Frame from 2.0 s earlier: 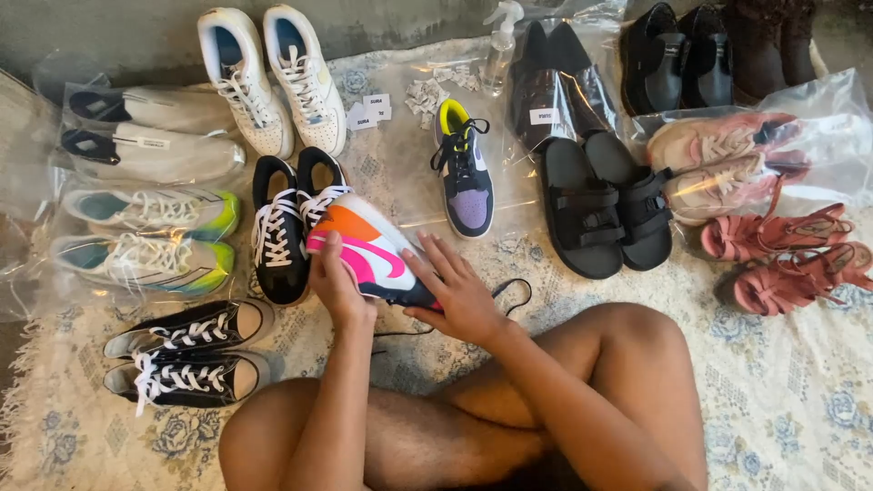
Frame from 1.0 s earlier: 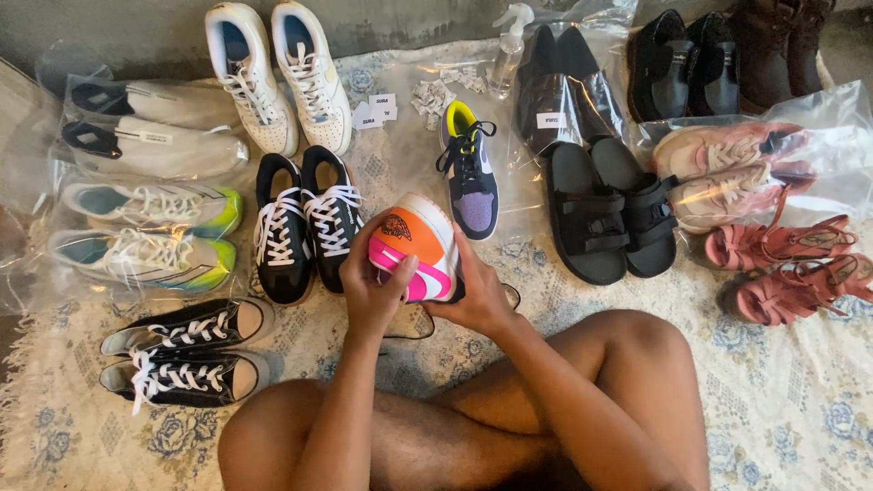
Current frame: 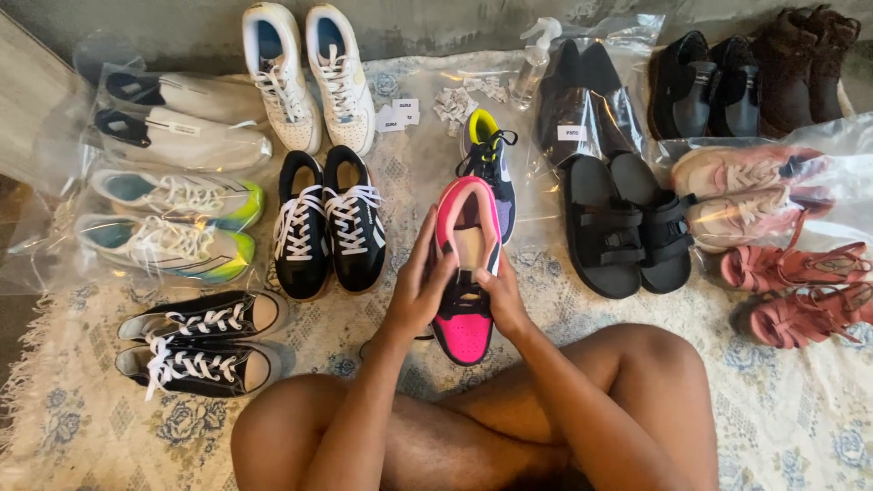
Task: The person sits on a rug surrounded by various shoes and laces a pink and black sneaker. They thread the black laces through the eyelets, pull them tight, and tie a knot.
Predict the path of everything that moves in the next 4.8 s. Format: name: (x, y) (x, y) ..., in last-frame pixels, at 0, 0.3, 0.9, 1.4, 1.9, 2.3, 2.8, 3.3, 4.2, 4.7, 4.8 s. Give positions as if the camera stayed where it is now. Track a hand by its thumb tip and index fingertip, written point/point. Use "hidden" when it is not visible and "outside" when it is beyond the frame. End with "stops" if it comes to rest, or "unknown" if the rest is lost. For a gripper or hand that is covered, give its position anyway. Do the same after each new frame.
pink and black sneaker: (467, 270) (465, 253) (468, 264) (465, 255) (461, 250) (442, 275) stops
black shoelace: (465, 295) (465, 292) (466, 288) (466, 270) (466, 312) (474, 326) (466, 331) (468, 363) (443, 287) stops
left hand: (456, 255)/(436, 207) (456, 269)/(437, 217) (486, 287)/(444, 216) (480, 286)/(428, 224) (483, 364)/(465, 392) (526, 386)/(488, 394) (435, 297)/(420, 311) (443, 288)/(434, 299) (414, 266)/(429, 288) (383, 273)/(397, 302) (369, 269)/(387, 292)
right hand: (479, 270)/(487, 232) (458, 263)/(472, 224) (498, 239)/(498, 215) (480, 247)/(485, 223) (470, 245)/(477, 222) (446, 266)/(452, 238) (451, 276)/(462, 283) (449, 301)/(452, 299) (476, 268)/(474, 271) (461, 313)/(470, 313) (467, 295)/(471, 307)

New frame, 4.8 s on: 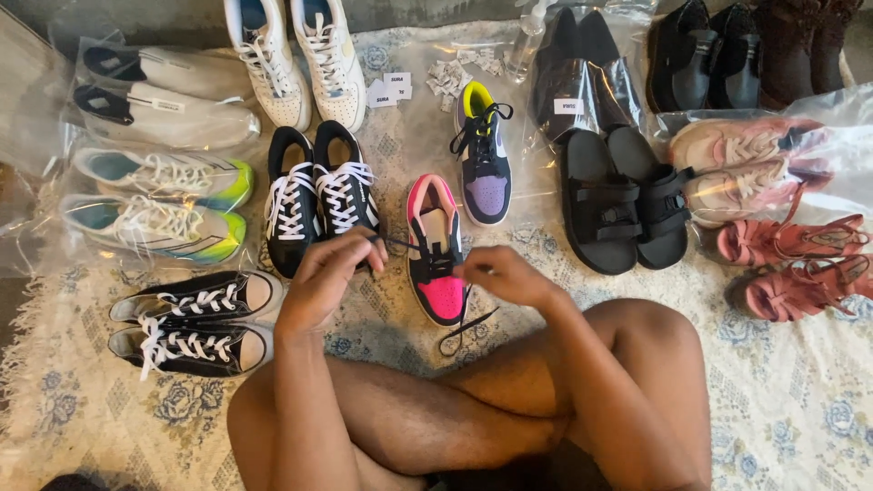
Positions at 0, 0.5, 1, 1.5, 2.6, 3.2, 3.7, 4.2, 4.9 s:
black shoelace: (439, 263) (438, 256) (433, 257) (448, 272) (448, 280) (450, 279) (445, 271) (359, 271) (349, 299)
left hand: (362, 246)/(382, 270) (361, 272)/(398, 298) (196, 441)/(344, 430) (424, 238)/(421, 221) (440, 238)/(442, 237) (441, 234)/(444, 236) (435, 231)/(432, 230) (187, 211)/(188, 198) (222, 298)/(235, 291)
right hand: (463, 273)/(467, 285) (546, 253)/(537, 287) (680, 293)/(639, 304) (480, 228)/(473, 221) (447, 252)/(447, 245) (452, 255)/(446, 253) (450, 258)/(445, 258) (449, 314)/(447, 326) (433, 319)/(412, 305)

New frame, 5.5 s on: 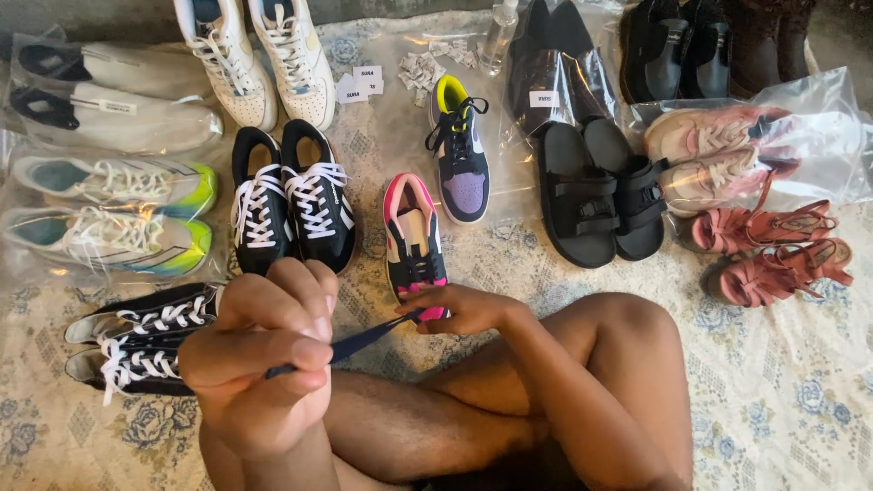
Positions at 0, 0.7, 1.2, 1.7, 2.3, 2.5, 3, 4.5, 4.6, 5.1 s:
black shoelace: (368, 336) (374, 315) (440, 264) (442, 270) (443, 272) (436, 272) (442, 274) (455, 275) (467, 259) (462, 270)
left hand: (315, 379)/(325, 363) (273, 357)/(271, 329) outside/(287, 486) (380, 262)/(382, 265) (422, 275)/(412, 278) (432, 297)/(426, 307) (440, 314)/(435, 325) (540, 283)/(543, 282) (583, 281)/(583, 278) (437, 275)/(434, 237)
right hand: (422, 333)/(400, 312) (463, 309)/(452, 314) (610, 351)/(599, 353) (525, 214)/(514, 202) (479, 252)/(471, 236) (442, 285)/(453, 270) (472, 260)/(471, 264) (450, 260)/(448, 263) (453, 253)/(454, 265) (459, 236)/(460, 254)

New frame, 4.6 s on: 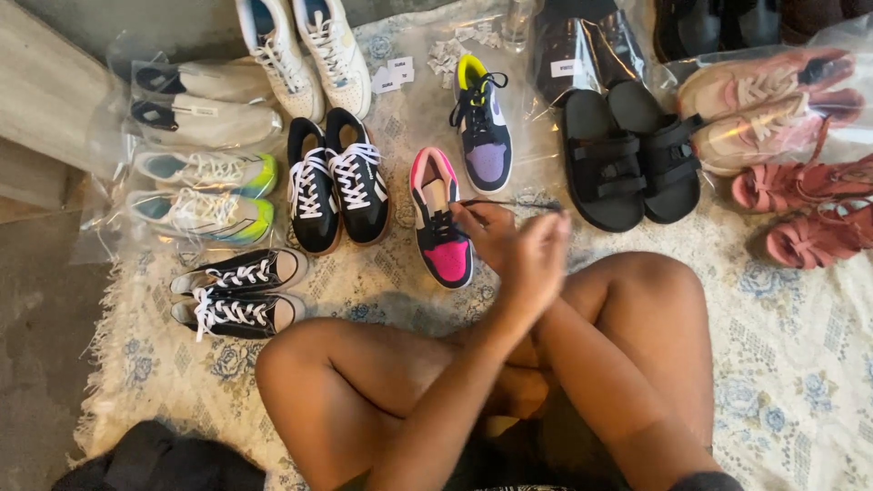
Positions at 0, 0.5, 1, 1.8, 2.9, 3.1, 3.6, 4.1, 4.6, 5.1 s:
black shoelace: (464, 211) (465, 225) (467, 225) (466, 244) (455, 251) (455, 249) (460, 234) stops
left hand: (563, 223)/(568, 223) (440, 228)/(438, 193) (450, 263)/(445, 257) (450, 318)/(436, 319) (430, 325)/(426, 326) (430, 317)/(426, 313) (436, 219)/(436, 220) (448, 227)/(450, 217) stops
right hand: (460, 211)/(463, 223) (462, 192)/(464, 210) (496, 180)/(488, 186) (502, 182)/(492, 185) (486, 200)/(480, 190) (490, 195)/(487, 187) (469, 213)/(468, 201) (472, 218)/(467, 210) (468, 216)/(458, 211) (464, 220)/(467, 211)

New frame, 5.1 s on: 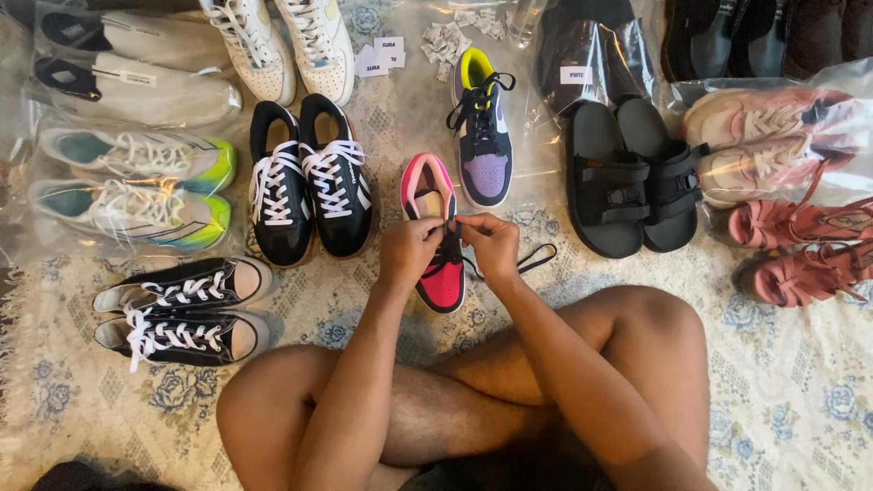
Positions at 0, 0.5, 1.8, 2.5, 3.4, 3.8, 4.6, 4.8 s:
black shoelace: (449, 245) (446, 246) (473, 237) (474, 235) (480, 240) (480, 238) (475, 246) (475, 245)
left hand: (442, 231)/(445, 223) (439, 229)/(441, 232) (426, 226)/(428, 219) (392, 211)/(395, 210) (444, 234)/(442, 229) (431, 225)/(430, 228) (417, 220)/(419, 222) (416, 218)/(419, 222)
right hand: (456, 226)/(459, 217) (452, 231)/(453, 219) (547, 246)/(550, 260) (545, 235)/(548, 248) (527, 225)/(546, 247) (526, 216)/(542, 236) (524, 263)/(521, 261) (526, 257)/(521, 257)

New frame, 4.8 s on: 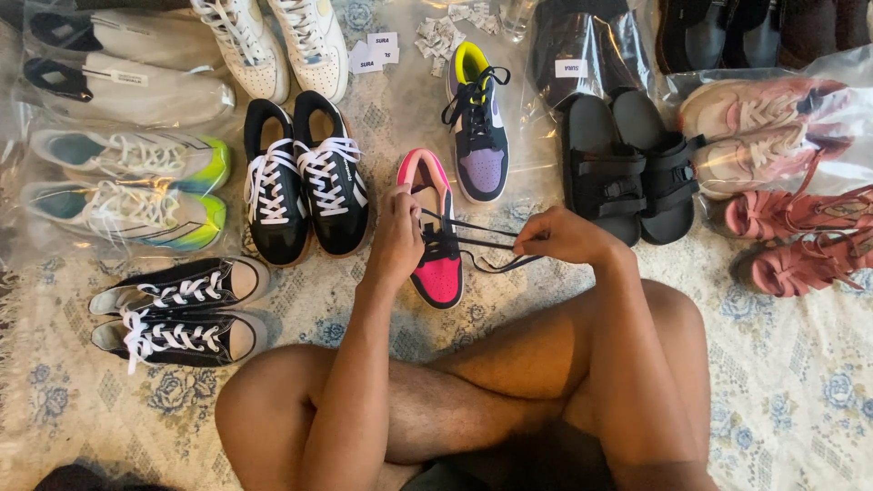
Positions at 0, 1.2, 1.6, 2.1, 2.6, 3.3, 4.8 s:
black shoelace: (471, 239) (443, 225) (437, 222) (454, 237) (458, 231) (435, 228) (430, 228)
left hand: (411, 213)/(414, 216) (335, 209)/(341, 209) (309, 205)/(314, 204) (435, 227)/(432, 217) (434, 219)/(429, 222) (369, 206)/(378, 208) (338, 207)/(342, 209)
right hand: (522, 251)/(517, 250) (483, 207)/(500, 232) (473, 200)/(491, 234) (469, 211)/(483, 234) (472, 203)/(482, 230) (458, 208)/(463, 221) (471, 215)/(441, 196)

